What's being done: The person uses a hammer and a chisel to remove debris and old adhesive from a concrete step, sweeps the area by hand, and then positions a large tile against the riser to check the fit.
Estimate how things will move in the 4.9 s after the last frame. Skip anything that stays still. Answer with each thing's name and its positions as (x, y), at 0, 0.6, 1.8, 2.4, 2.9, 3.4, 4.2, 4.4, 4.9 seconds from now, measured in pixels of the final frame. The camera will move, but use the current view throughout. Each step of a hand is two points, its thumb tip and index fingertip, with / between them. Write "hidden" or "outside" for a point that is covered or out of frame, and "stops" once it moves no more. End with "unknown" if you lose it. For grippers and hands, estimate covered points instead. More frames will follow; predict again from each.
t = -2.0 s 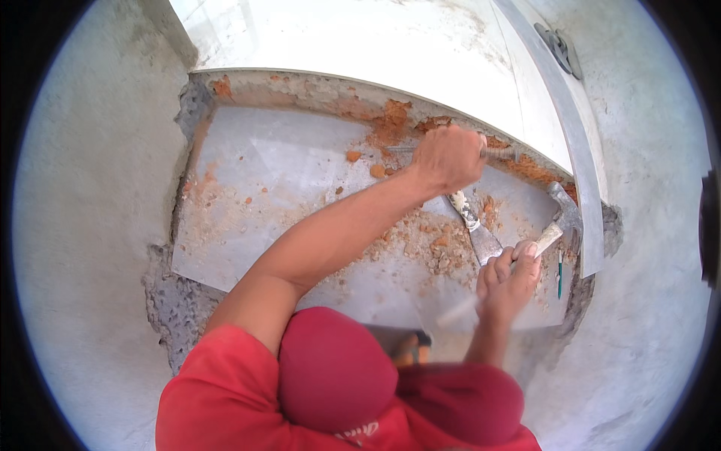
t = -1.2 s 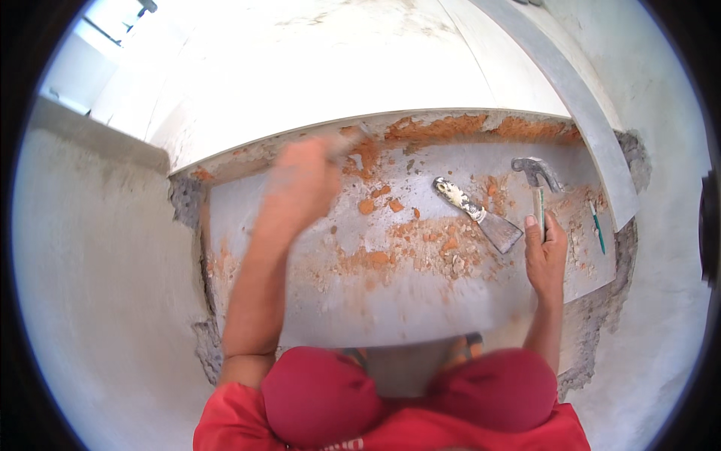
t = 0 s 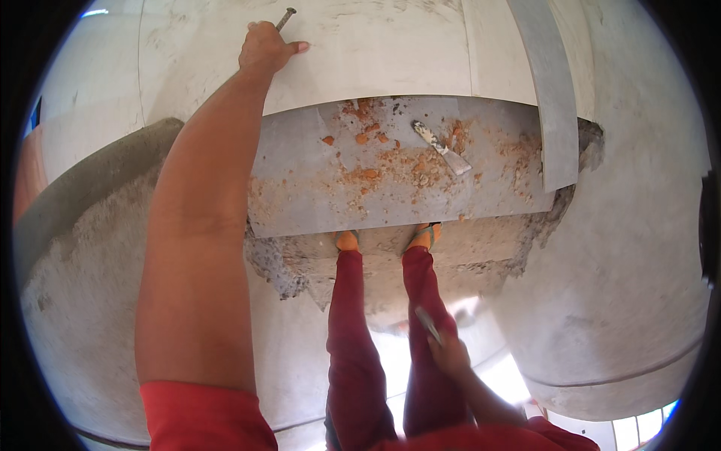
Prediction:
claw hammer with pale handle: (431, 329) (435, 334) (445, 244) (501, 158) (492, 224) (467, 230) (469, 229) (442, 181) (456, 247)
steel rod chisel: (272, 34) (270, 30) (260, 28) (351, 122) (394, 133) (393, 129) (397, 111) (390, 97) (392, 127)
left hand: (306, 46)/(268, 39) (302, 46)/(270, 37) (296, 42)/(253, 29) (379, 110)/(372, 117) (427, 138)/(402, 140) (428, 135)/(408, 134) (429, 109)/(416, 113) (419, 91)/(411, 95) (424, 129)/(408, 132)
right hand: (430, 339)/(439, 340) (435, 345)/(442, 346) (432, 248)/(437, 247) (518, 147)/(500, 147) (502, 226)/(488, 216) (474, 234)/(459, 220) (464, 222)/(451, 221) (436, 183)/(428, 192) (457, 249)/(442, 238)

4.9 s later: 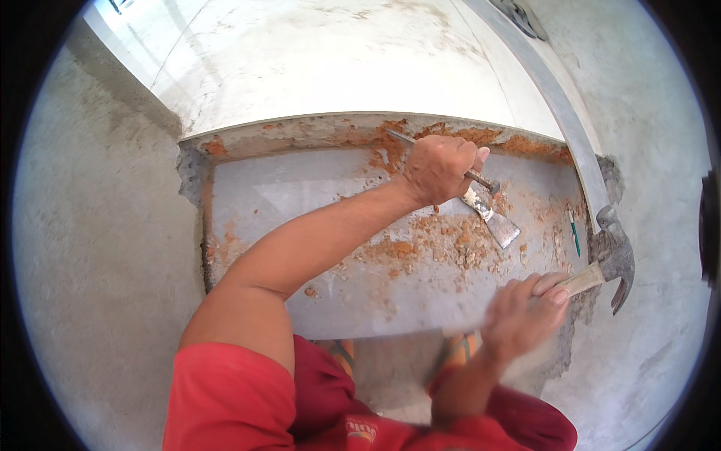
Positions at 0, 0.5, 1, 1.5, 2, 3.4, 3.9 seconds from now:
claw hammer with pale handle: (567, 286) (553, 288) (496, 250) (534, 287) (542, 286) (499, 222) (543, 264)
steel rod chisel: (444, 160) (434, 153) (435, 157) (437, 155) (437, 155) (427, 143) (430, 160)
left hand: (485, 154)/(463, 167) (478, 144)/(455, 158) (477, 148)/(452, 161) (477, 147)/(458, 158) (477, 149)/(463, 157) (463, 132)/(447, 145) (474, 158)/(450, 171)
right hand: (571, 287)/(541, 288) (530, 279)/(511, 289) (489, 253)/(474, 272) (511, 267)/(488, 279) (532, 260)/(508, 275) (490, 229)/(475, 249) (542, 260)/(515, 278)

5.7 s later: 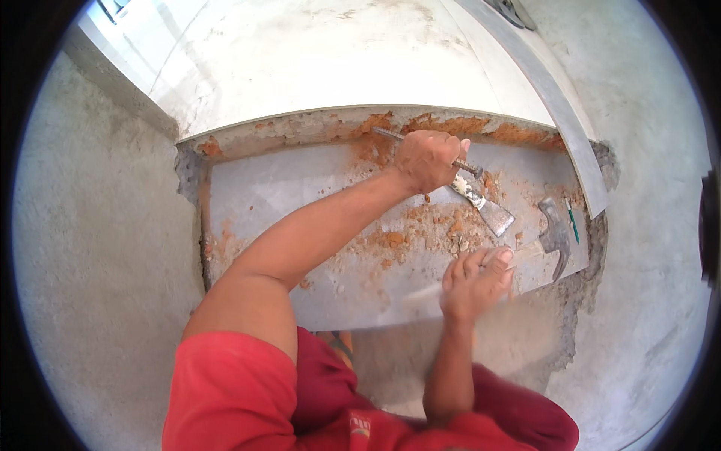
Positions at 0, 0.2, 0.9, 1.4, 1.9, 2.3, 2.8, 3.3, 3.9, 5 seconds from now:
claw hammer with pale handle: (513, 258) (508, 247) (483, 238) (506, 254) (515, 244) (504, 245) (482, 241) (474, 223) (494, 227) (498, 215)
steel rod chisel: (428, 151) (426, 151) (424, 149) (425, 150) (416, 148) (409, 151) (403, 156) (406, 147) (408, 142) (406, 139)
left hand: (468, 146)/(446, 159) (467, 147)/(444, 160) (465, 142)/(441, 158) (464, 145)/(446, 157) (459, 141)/(438, 154) (448, 144)/(427, 158) (444, 148)/(423, 163) (447, 140)/(431, 152) (446, 132)/(429, 146) (444, 125)/(424, 145)
right hand: (493, 241)/(475, 259) (503, 241)/(485, 258) (479, 240)/(468, 256) (498, 236)/(478, 254) (511, 234)/(489, 254) (497, 239)/(475, 258) (476, 241)/(458, 259) (470, 226)/(457, 244) (487, 223)/(472, 243) (486, 205)/(473, 228)

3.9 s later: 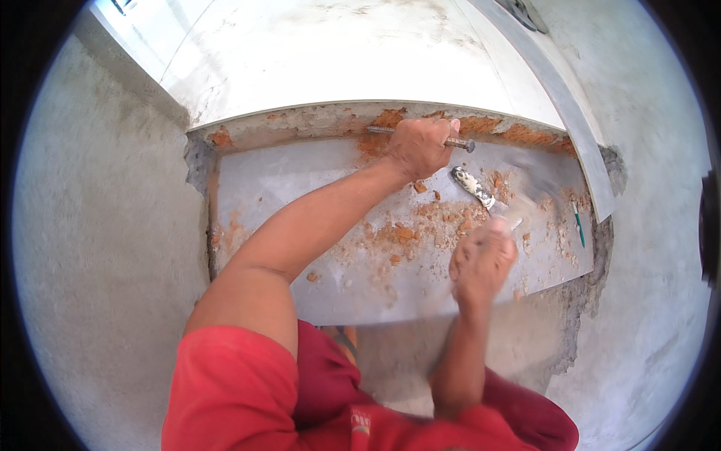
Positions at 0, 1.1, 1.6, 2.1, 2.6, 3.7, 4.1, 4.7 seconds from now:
claw hammer with pale handle: (505, 225) (510, 214) (485, 201) (520, 240) (463, 238) (457, 220) (482, 234) (472, 232)
steel rod chisel: (421, 138) (419, 134) (413, 140) (409, 154) (410, 151) (400, 140) (403, 146) (399, 149)
left hand: (459, 129)/(442, 143) (458, 123)/(437, 142) (455, 131)/(432, 147) (453, 157)/(430, 165) (449, 151)/(425, 162) (441, 135)/(421, 148) (443, 136)/(423, 150) (441, 145)/(417, 158)
right hand: (498, 221)/(482, 241) (498, 203)/(484, 226) (477, 198)/(470, 223) (518, 239)/(497, 257) (456, 240)/(440, 257) (457, 226)/(442, 252) (469, 229)/(450, 252) (466, 225)/(450, 248)

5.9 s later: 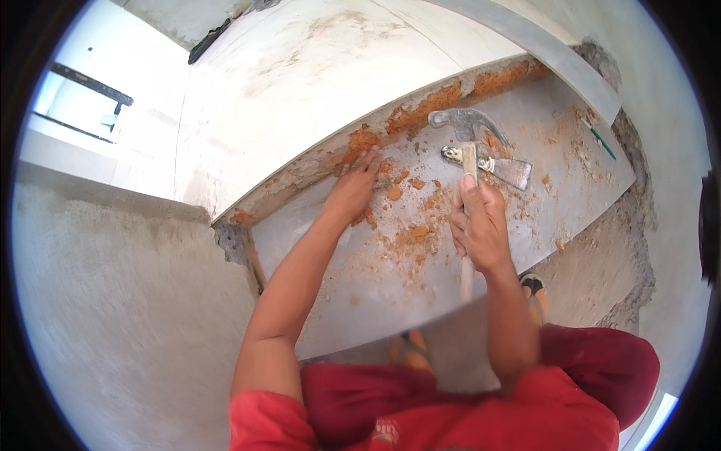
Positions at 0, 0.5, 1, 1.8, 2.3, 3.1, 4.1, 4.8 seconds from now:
claw hammer with pale handle: (469, 180) (473, 173) (524, 175) (491, 201) (492, 196) (486, 180) (524, 189) (504, 180)
steel rod chisel: (351, 194) (347, 207) (414, 165) (421, 157) (421, 153) (415, 147) (422, 149) (426, 139)
left hand: (357, 183)/(376, 152) (368, 194)/(368, 188) (457, 162)/(435, 178) (458, 144)/(448, 156) (454, 139)/(443, 150) (447, 128)/(438, 140) (455, 131)/(446, 144) (460, 120)/(451, 134)
right hand: (467, 176)/(457, 206) (472, 170)/(464, 198) (523, 169)/(510, 195) (494, 197)/(481, 216) (490, 186)/(481, 206) (488, 168)/(481, 188) (527, 177)/(517, 196) (511, 170)/(504, 190)

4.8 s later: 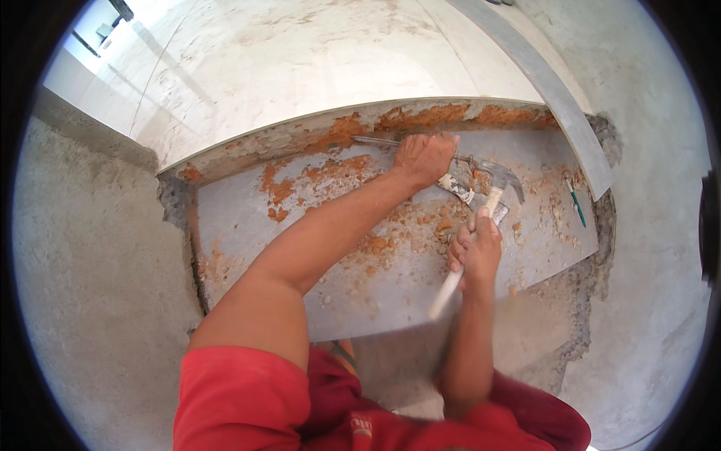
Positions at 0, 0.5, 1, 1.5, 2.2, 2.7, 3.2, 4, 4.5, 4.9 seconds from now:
claw hammer with pale handle: (482, 216) (487, 205) (499, 203) (484, 206) (529, 170) (536, 181) (548, 219) (544, 208) stops
steel rod chisel: (413, 149) (411, 143) (412, 142) (397, 148) (239, 111) (348, 252) (361, 258) stops
left hand: (456, 142)/(440, 152) (455, 131)/(439, 142) (450, 128)/(437, 141) (441, 136)/(427, 150) (281, 88)/(265, 96) (398, 252)/(382, 237) (416, 269)/(394, 250) (324, 176)/(324, 167) (291, 180)/(291, 167) (342, 181)/(343, 158)
right hand: (492, 210)/(478, 226) (494, 194)/(479, 212) (486, 189)/(474, 206) (492, 196)/(474, 214) (526, 175)/(536, 172) (534, 185)/(539, 180) (534, 202)/(540, 187) (364, 165)/(350, 149) (332, 191)/(322, 177) (395, 165)/(402, 146)

